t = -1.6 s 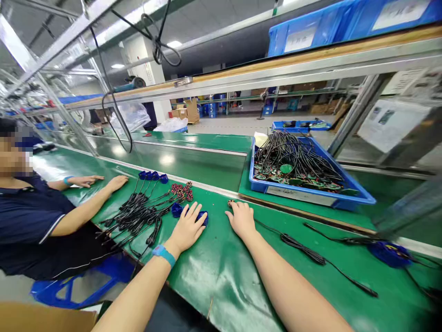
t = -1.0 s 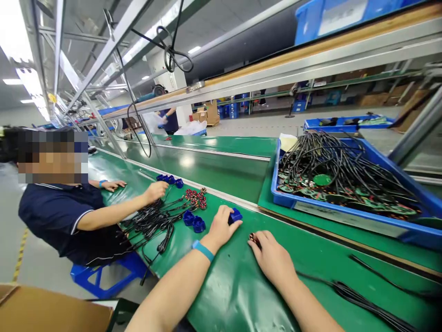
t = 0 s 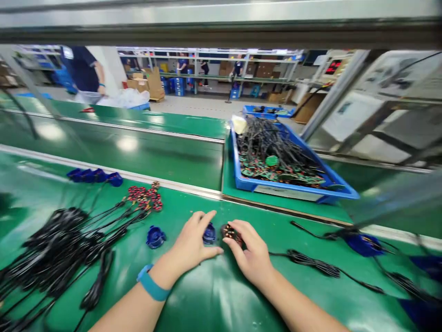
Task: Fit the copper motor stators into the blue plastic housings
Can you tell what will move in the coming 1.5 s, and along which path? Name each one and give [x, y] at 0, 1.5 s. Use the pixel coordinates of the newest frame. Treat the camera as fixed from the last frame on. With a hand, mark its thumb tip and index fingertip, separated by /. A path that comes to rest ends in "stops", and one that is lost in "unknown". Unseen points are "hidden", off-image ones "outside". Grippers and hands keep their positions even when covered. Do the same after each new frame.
blue plastic housing: [209, 234] [218, 239]
left hand: [222, 251]/[218, 216] [220, 244]/[221, 231]
right hand: [232, 238]/[232, 225] [222, 244]/[221, 233]

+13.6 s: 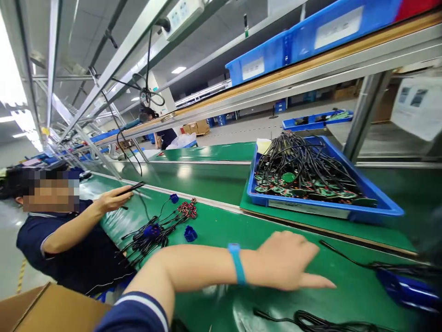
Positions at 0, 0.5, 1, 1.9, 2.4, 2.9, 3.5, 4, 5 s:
blue housing with stator and cable: hidden [199, 207] [196, 206] [292, 203] outside hidden hidden hidden hidden
blue housing with stator and cable: [174, 198] [174, 198] [174, 197] [250, 232] [365, 286] [389, 292] stops
left hand: [340, 295]/[314, 263] [163, 254]/[162, 257] [177, 198]/[176, 191] unknown

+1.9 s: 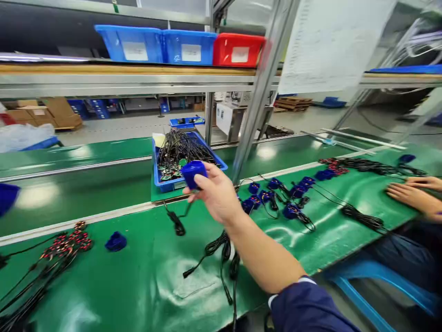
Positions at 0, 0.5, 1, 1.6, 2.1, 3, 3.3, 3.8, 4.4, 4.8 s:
blue housing with stator and cable: [194, 173] [280, 217] hidden hidden hidden hidden hidden hidden hidden hidden
blue housing with stator and cable: [168, 222] [227, 212] [233, 206] stops
copper stator with black cable: hidden hidden hidden hidden hidden hidden [116, 270] [121, 279] [121, 276] [114, 270]
copper stator with black cable: hidden hidden hidden hidden hidden hidden hidden [95, 294] [106, 283] [99, 282]
right hand: [195, 179]/[195, 167] [277, 218]/[273, 211] [227, 262]/[220, 233] [228, 242]/[226, 234] [177, 270]/[172, 254] [216, 230]/[225, 231] [180, 240]/[189, 245] [132, 272]/[142, 263] [118, 286]/[126, 274] [113, 274]/[116, 261]

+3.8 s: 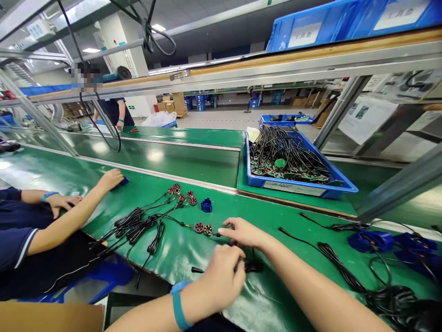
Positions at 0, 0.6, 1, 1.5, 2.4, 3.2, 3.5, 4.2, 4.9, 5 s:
copper stator with black cable: [208, 230] [205, 228] [203, 221] [207, 220] [202, 220] [230, 223] [231, 223] [231, 217] [225, 209] [226, 212]
copper stator with black cable: [199, 228] [196, 225] [194, 222] [196, 224] [196, 225] [187, 213] stops
blue plastic housing: [207, 205] [207, 205] [207, 205] [207, 205] [207, 205] [207, 205] [207, 205] [213, 208] [221, 211] [222, 213]
left hand: [238, 263]/[242, 261] [198, 230]/[198, 223] [195, 226]/[194, 222] [196, 227]/[197, 218] [198, 228]/[197, 222] [208, 212]/[209, 208] [230, 227]/[233, 219] [214, 212]/[219, 195] [222, 219]/[225, 206] [223, 219]/[227, 208]
right hand: [218, 230]/[222, 229] [203, 233]/[208, 229] [203, 223]/[204, 215] [198, 222]/[204, 217] [199, 224]/[203, 214] [238, 227]/[232, 221] [232, 229]/[235, 221] [231, 221]/[231, 217] [226, 216]/[226, 208] [227, 217]/[226, 208]

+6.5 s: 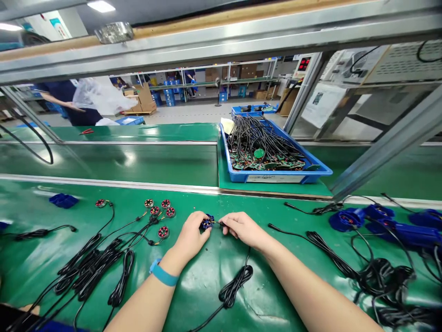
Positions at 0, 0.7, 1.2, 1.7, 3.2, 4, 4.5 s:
copper stator with black cable: [208, 221] [215, 227] [217, 225] [219, 229] [219, 231] [222, 230] [216, 227]
blue plastic housing: [206, 223] [213, 229] [215, 227] [217, 231] [219, 233] [221, 232] [215, 229]
left hand: [207, 226]/[209, 220] [216, 235]/[216, 226] [220, 235]/[219, 223] [222, 237]/[222, 225] [226, 242]/[218, 231] [226, 240]/[220, 231] [219, 235]/[220, 224]
right hand: [221, 218]/[221, 229] [223, 218]/[221, 218] [222, 221]/[222, 220] [219, 224]/[219, 220] [219, 230]/[222, 226] [226, 227]/[227, 228] [218, 233]/[218, 221]

